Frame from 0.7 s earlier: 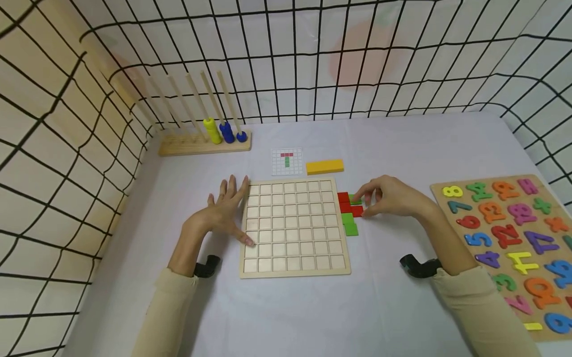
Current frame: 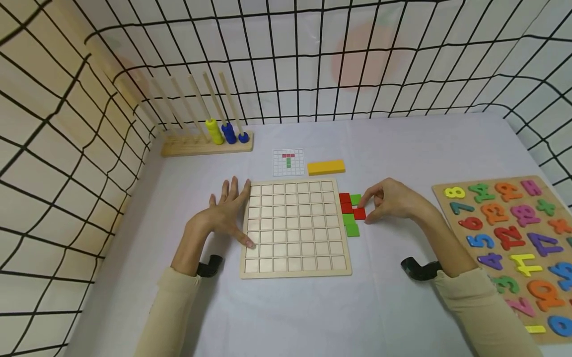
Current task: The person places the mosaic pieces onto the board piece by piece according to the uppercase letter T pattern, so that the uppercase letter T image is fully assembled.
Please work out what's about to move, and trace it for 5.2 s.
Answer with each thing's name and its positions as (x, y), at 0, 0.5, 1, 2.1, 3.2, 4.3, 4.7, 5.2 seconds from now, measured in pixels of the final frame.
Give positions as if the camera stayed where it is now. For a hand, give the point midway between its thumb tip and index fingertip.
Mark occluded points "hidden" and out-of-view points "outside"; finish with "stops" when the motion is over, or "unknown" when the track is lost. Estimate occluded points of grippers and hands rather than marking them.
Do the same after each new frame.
red square mosaic tile: (359, 213) (362, 212) (340, 198) (303, 197) stops
right hand: (366, 214) (367, 213) (345, 200) (308, 199) (349, 194) (353, 199) stops

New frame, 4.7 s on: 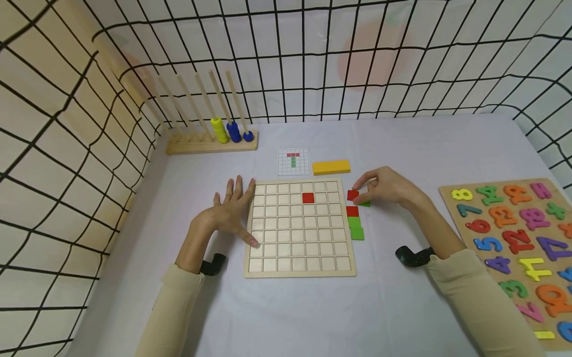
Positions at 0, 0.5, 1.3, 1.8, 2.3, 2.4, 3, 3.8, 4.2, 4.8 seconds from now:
red square mosaic tile: (353, 195) (353, 196) (324, 192) (299, 197) stops
right hand: (357, 196) (360, 198) (330, 193) (305, 199) (301, 200) (300, 200) (306, 196) (358, 209) stops

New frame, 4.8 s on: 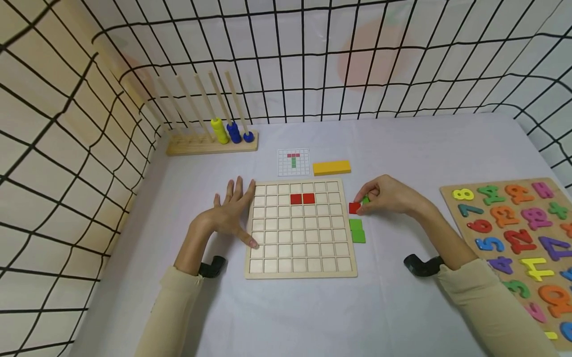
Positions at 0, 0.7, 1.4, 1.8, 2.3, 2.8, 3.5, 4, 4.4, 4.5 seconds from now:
red square mosaic tile: (355, 207) (354, 205) (354, 204) (340, 194) (292, 198) (285, 199) stops
right hand: (361, 209) (361, 207) (361, 205) (345, 196) (298, 199) (290, 201) (288, 202) (342, 191) (374, 202) (375, 203)

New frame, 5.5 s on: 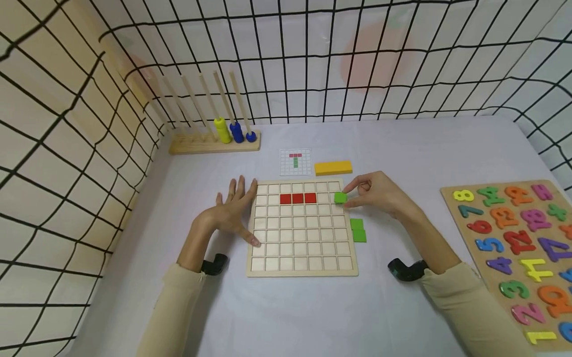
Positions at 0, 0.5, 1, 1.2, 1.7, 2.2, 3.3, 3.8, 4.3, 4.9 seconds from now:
green square mosaic tile: (341, 197) (303, 208) (300, 209) stops
green square mosaic tile: (357, 224) (357, 224) (357, 224) (357, 224) (357, 224) (357, 224) (357, 225) (363, 215) stops
right hand: (348, 200) (310, 209) (306, 211) (305, 212) (303, 212) (326, 204) (364, 224) (370, 215) (371, 217) (368, 213)

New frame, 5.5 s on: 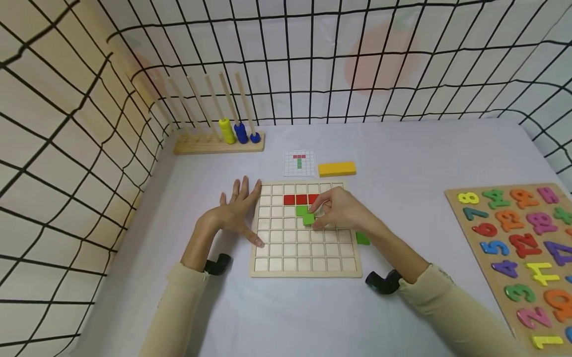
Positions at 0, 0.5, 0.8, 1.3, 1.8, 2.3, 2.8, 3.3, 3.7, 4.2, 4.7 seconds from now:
green square mosaic tile: (363, 239) (363, 239) (363, 239) (363, 239) (363, 239) (363, 239) (363, 236) (365, 236) (369, 228) (335, 222) (306, 232)
right hand: (315, 221) (307, 225) (307, 225) (307, 225) (350, 215) (370, 233) (369, 238) (372, 238) (374, 229) (340, 223) (313, 234)

